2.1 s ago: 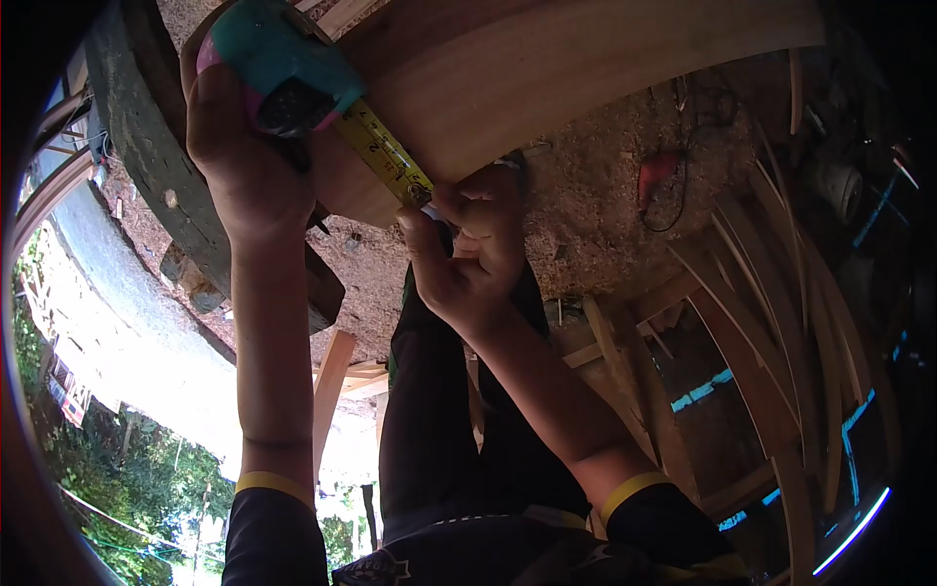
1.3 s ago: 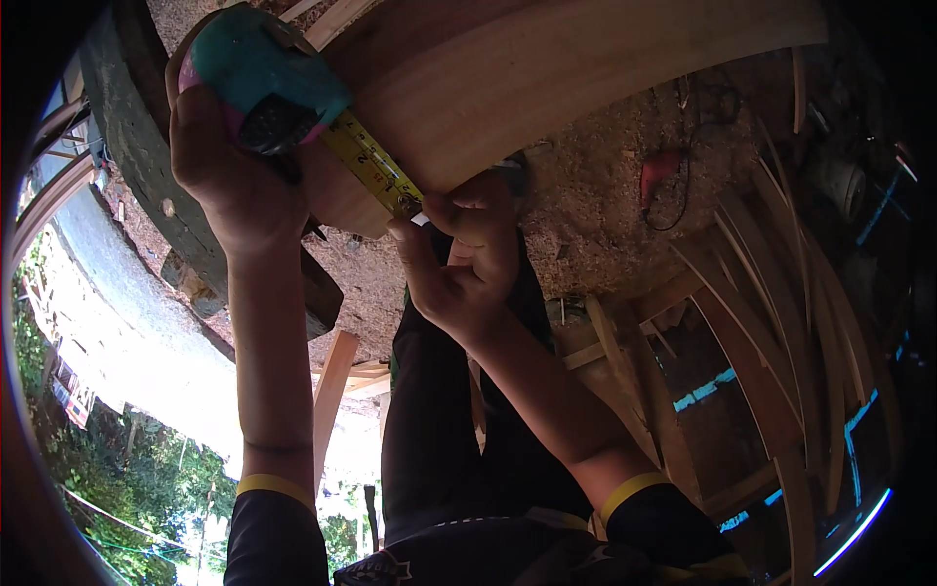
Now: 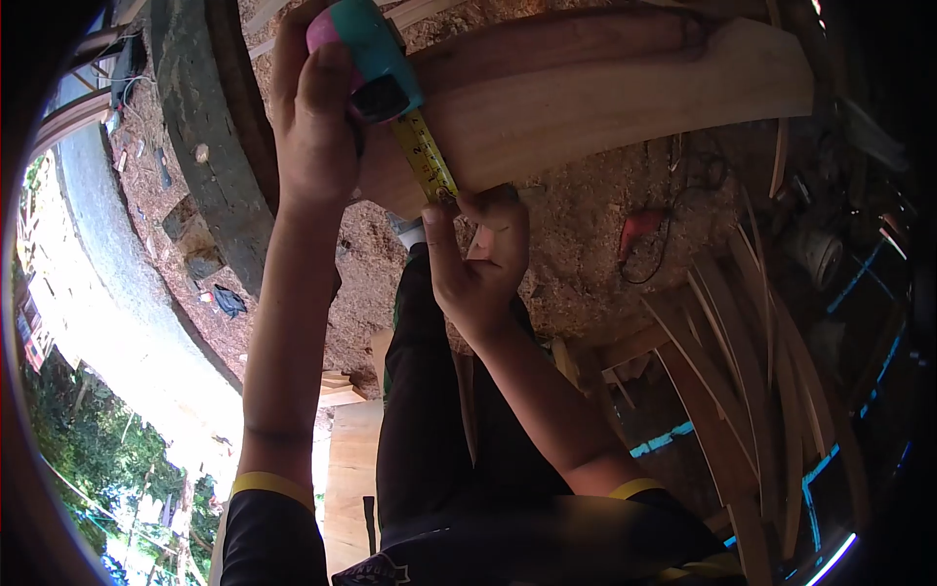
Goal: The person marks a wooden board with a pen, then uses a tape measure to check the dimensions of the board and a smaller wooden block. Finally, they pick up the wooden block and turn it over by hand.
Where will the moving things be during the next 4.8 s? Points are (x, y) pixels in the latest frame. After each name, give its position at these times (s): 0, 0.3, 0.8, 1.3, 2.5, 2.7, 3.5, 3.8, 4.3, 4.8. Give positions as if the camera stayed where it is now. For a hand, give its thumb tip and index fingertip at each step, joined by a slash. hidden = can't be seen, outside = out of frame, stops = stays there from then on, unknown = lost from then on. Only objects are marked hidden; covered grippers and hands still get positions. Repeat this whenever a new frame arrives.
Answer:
left hand: (307, 45)/(342, 7) (316, 48)/(342, 8) (331, 46)/(350, 7) (340, 51)/(345, 9) (348, 54)/(315, 20) (346, 54)/(324, 19) (338, 46)/(338, 24) (335, 45)/(337, 30) (332, 43)/(328, 28) (338, 47)/(338, 36)
right hand: (427, 214)/(458, 205) (430, 219)/(456, 206) (460, 213)/(473, 190) (451, 200)/(443, 30) (453, 194)/(408, 42) (453, 193)/(412, 37) (455, 195)/(445, 35) (454, 202)/(447, 35) (455, 203)/(443, 39) (455, 197)/(438, 36)

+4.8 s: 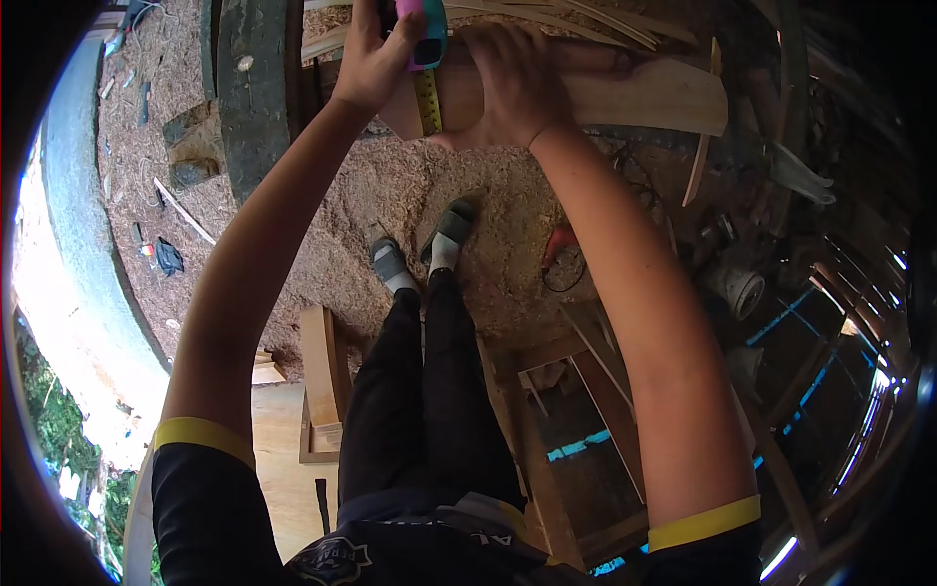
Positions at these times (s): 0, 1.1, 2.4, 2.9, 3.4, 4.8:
teal and pink tape measure: (422, 29) (420, 28) (421, 29) (419, 28) (418, 30) outside
left hand: (407, 17)/(400, 12) (426, 17)/(396, 7) (421, 15)/(398, 8) (423, 14)/(397, 10) (420, 14)/(395, 13) outside
right hand: (439, 133)/(464, 30) (441, 129)/(469, 26) (438, 131)/(468, 30) (438, 131)/(467, 28) (438, 131)/(467, 31) outside

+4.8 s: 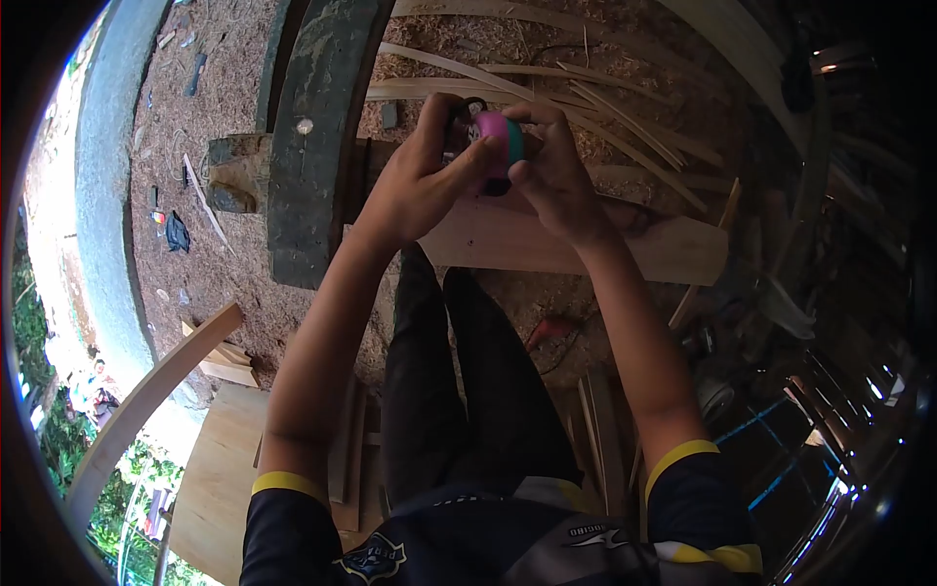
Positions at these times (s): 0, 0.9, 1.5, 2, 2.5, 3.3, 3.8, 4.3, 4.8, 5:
teal and pink tape measure: (495, 148) (527, 229) (536, 230) (512, 273) (501, 321) (482, 321) stops
left hand: (492, 143)/(470, 117) (506, 169)/(508, 160) (521, 180)/(511, 178) (514, 168)/(508, 162) (493, 175)/(492, 166) (490, 178)/(486, 175) (485, 184)/(488, 180) (483, 185)/(486, 181) stops
right hand: (498, 180)/(503, 121) (504, 240)/(538, 208) (505, 247)/(551, 206) (487, 292)/(525, 262) (481, 345)/(510, 305) (482, 310)/(477, 288) (477, 307)/(467, 291) (485, 282)/(468, 285) stops

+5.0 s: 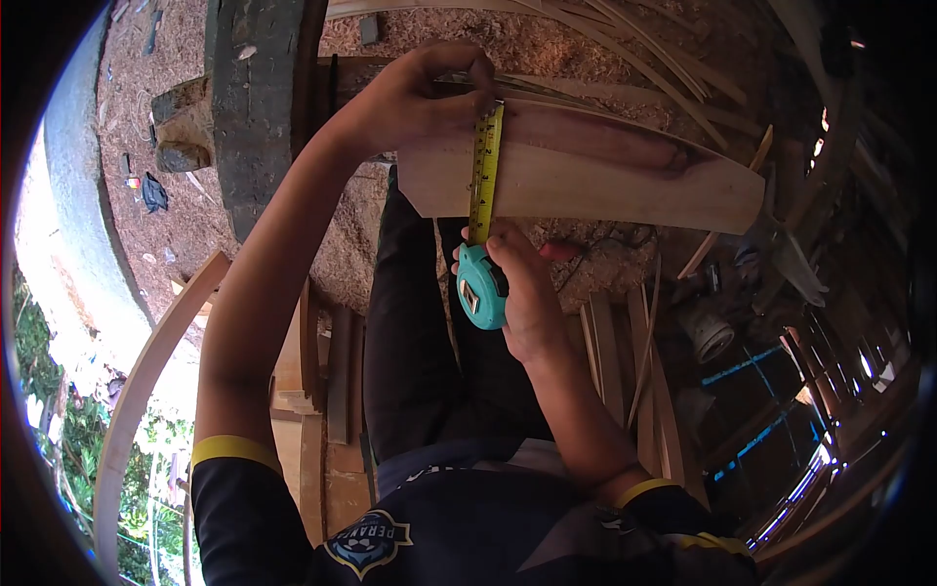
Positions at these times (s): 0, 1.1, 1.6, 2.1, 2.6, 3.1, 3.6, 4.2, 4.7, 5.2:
teal and pink tape measure: (482, 286) (489, 281) (485, 279) (483, 279) (481, 272) (476, 266) (555, 286) (568, 131) (522, 87) (468, 58)
left hand: (486, 107)/(482, 101) (487, 98)/(480, 97) (482, 104)/(483, 94) (483, 104)/(483, 96) (497, 99)/(480, 97) (493, 105)/(469, 93) (456, 118)/(462, 100) (465, 236)/(460, 229) (453, 230)/(450, 222) (449, 220)/(455, 217)
right hand: (491, 239)/(467, 237) (475, 216)/(458, 228) (476, 214)/(461, 223) (477, 218)/(466, 227) (478, 208)/(461, 219) (474, 205)/(457, 213) (527, 235)/(539, 251) (543, 131)/(539, 120) (493, 113)/(491, 91) (462, 126)/(456, 98)

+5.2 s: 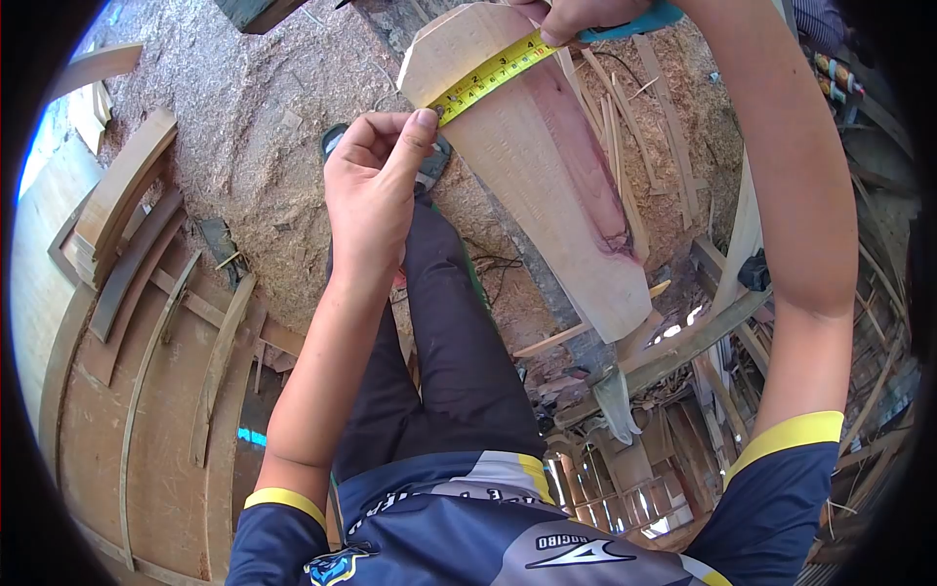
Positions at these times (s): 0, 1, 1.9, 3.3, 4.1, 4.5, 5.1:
teal and pink tape measure: (627, 21) (621, 27) (622, 36) (733, 240) (608, 548) (499, 571) (575, 451)
left hand: (429, 116)/(427, 123) (443, 111)/(426, 122) (445, 112)/(429, 119) (223, 207)/(262, 206) outside outside/(558, 585) (667, 397)/(672, 390)
right hand: (570, 45)/(563, 33) (560, 46)/(571, 30) (566, 41)/(570, 31) (718, 245)/(714, 203) (627, 538)/(629, 540) (526, 564)/(523, 566) (596, 432)/(595, 436)

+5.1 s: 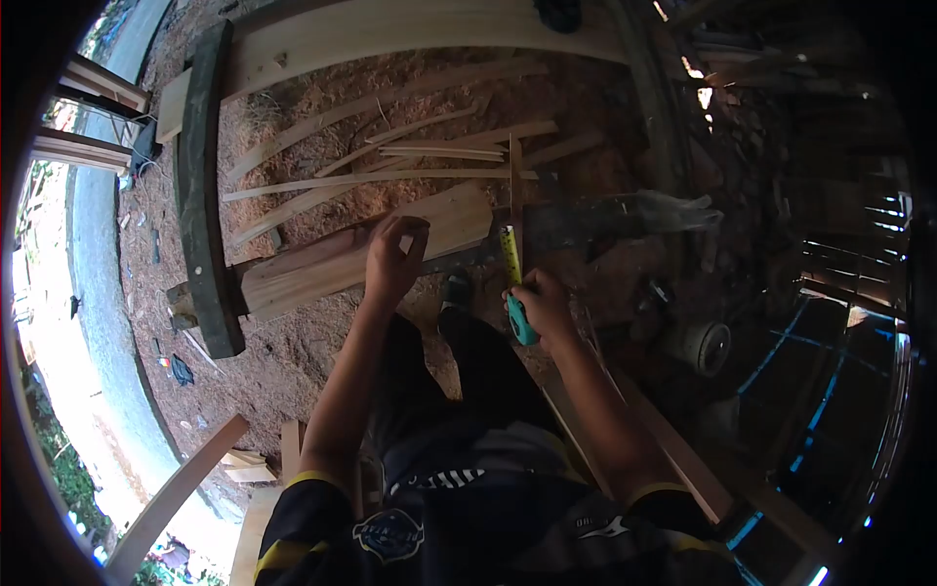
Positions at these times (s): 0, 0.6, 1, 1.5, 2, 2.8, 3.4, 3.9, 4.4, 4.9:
teal and pink tape measure: (523, 318) (485, 250) (482, 250) (483, 253) (480, 252) (479, 250) (481, 251) (482, 251) (480, 250) (476, 246)
left hand: (424, 232)/(424, 224) (452, 182)/(453, 179) (452, 182)/(452, 180) (455, 184)/(451, 185) stops
right hand: (515, 289)/(520, 290) (473, 231)/(471, 238) (472, 233)/(470, 240) (477, 234)/(485, 239) (477, 234)/(483, 237) (470, 251)/(478, 228) (470, 250)/(474, 232) stops

